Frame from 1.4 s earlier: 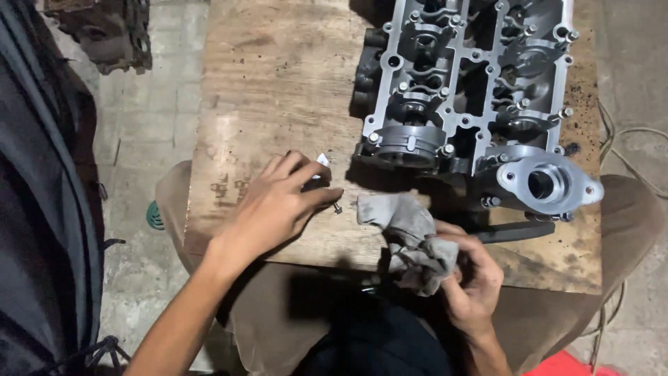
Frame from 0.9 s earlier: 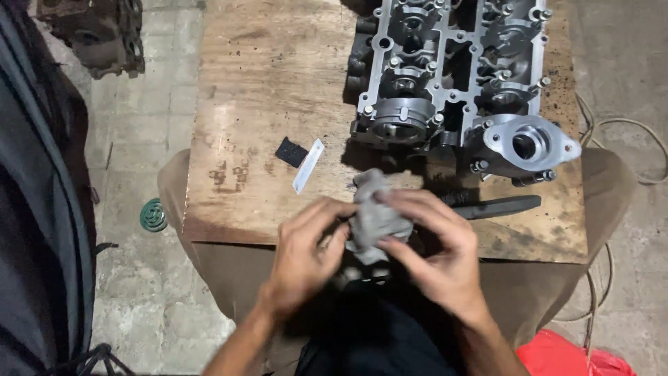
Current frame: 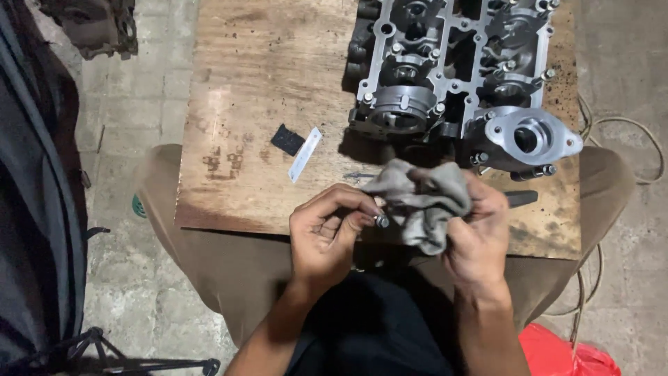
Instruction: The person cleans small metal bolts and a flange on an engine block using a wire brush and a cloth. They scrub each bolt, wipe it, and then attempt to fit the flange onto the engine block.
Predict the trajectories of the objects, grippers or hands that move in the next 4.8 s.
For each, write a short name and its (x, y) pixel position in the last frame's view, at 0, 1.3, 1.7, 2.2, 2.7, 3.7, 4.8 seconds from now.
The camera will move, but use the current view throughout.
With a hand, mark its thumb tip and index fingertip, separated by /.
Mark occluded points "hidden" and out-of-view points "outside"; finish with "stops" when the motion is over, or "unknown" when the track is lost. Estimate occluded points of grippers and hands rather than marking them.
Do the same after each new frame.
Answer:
gray cloth: (423, 202) (362, 190) (387, 188) (391, 184) (398, 182) (400, 180) (362, 191)
small metal bolt: (380, 220) hidden (357, 203) (364, 207) (369, 208) (364, 200) hidden
left hand: (373, 211)/(380, 215) (354, 209)/(366, 215) (349, 198)/(355, 202) (357, 201)/(362, 210) (359, 204)/(366, 208) (356, 194)/(370, 201) (351, 194)/(358, 201)
right hand: (425, 204)/(424, 180) (370, 204)/(360, 196) (400, 210)/(402, 191) (391, 208)/(400, 180) (403, 192)/(404, 178) (412, 183)/(410, 180) (379, 204)/(361, 187)

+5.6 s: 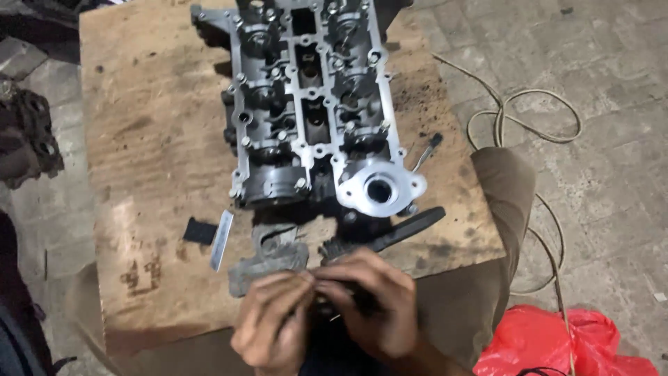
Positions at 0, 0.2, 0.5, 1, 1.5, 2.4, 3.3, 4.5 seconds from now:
small metal bolt: hidden hidden (480, 199) (411, 177) hidden hidden hidden hidden
left hand: (315, 285)/(309, 282) (377, 293)/(368, 288) (399, 260)/(348, 237) (386, 237)/(341, 207) (379, 232)/(342, 209) (285, 277)/(274, 260) (239, 227)/(214, 188) (337, 236)/(334, 230)
right hand: (318, 290)/(318, 275) (390, 296)/(390, 282) (502, 206)/(514, 188) (429, 189)/(431, 182) (444, 205)/(414, 190) (457, 218)/(463, 214) (459, 201)/(459, 193) (410, 229)/(431, 223)

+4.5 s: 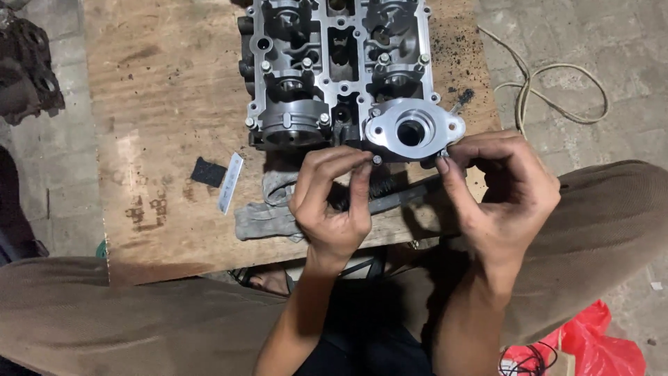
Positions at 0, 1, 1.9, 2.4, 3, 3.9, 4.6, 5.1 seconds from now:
left hand: (365, 163)/(364, 156) (384, 165)/(362, 154) (378, 164)/(364, 153) (376, 161)/(363, 153) (379, 162)/(367, 153) (375, 163)/(363, 155) (390, 166)/(356, 149) (377, 163)/(364, 155)
right hand: (440, 163)/(464, 153) (435, 159)/(463, 148) (436, 157)/(471, 160) (432, 157)/(471, 158) (445, 160)/(463, 149) (428, 161)/(464, 165) (430, 154)/(463, 157) (435, 155)/(462, 156)

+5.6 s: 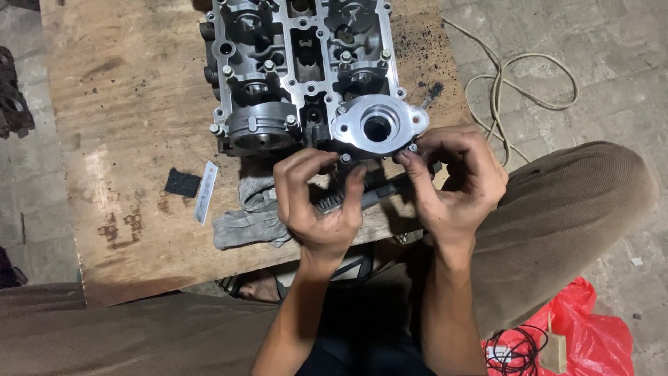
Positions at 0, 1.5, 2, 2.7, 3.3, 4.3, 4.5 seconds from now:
left hand: (360, 165)/(331, 155) (347, 156)/(330, 148) (349, 156)/(333, 149) (350, 155)/(333, 148) (350, 156)/(333, 149) (338, 155)/(326, 145) (335, 157)/(324, 147)
right hand: (400, 154)/(424, 145) (404, 142)/(412, 145) (407, 141)/(419, 137) (412, 144)/(418, 147) (413, 140)/(422, 142) (407, 142)/(410, 144) (407, 142)/(413, 147)

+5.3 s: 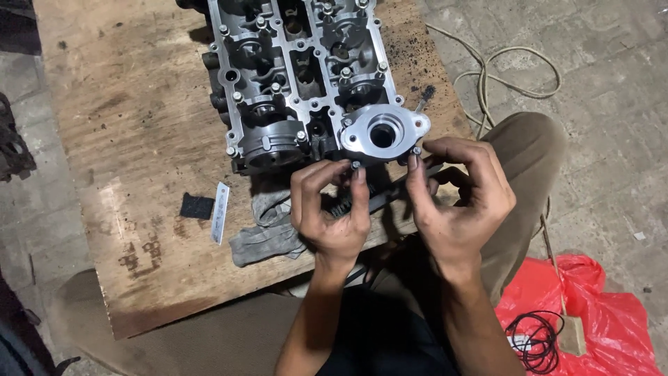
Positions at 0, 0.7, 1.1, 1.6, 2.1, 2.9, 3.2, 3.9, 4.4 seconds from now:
right hand: (421, 147)/(431, 146) (420, 147)/(421, 147) (421, 148)/(426, 148) (418, 148)/(421, 148) (417, 146)/(424, 145) (414, 159)/(435, 134) (412, 159)/(428, 151) (408, 162)/(426, 162) (404, 161)/(428, 148)

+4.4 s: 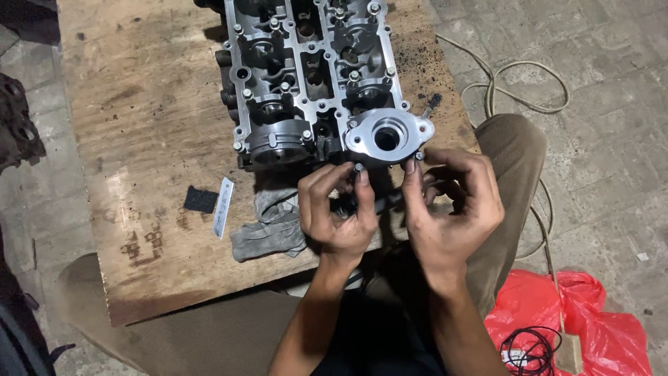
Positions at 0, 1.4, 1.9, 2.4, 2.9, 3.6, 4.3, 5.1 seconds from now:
right hand: (410, 166)/(434, 154) (414, 165)/(431, 165) (413, 165)/(431, 161) (412, 162)/(432, 176) (416, 161)/(429, 163) (417, 165)/(429, 158) stops

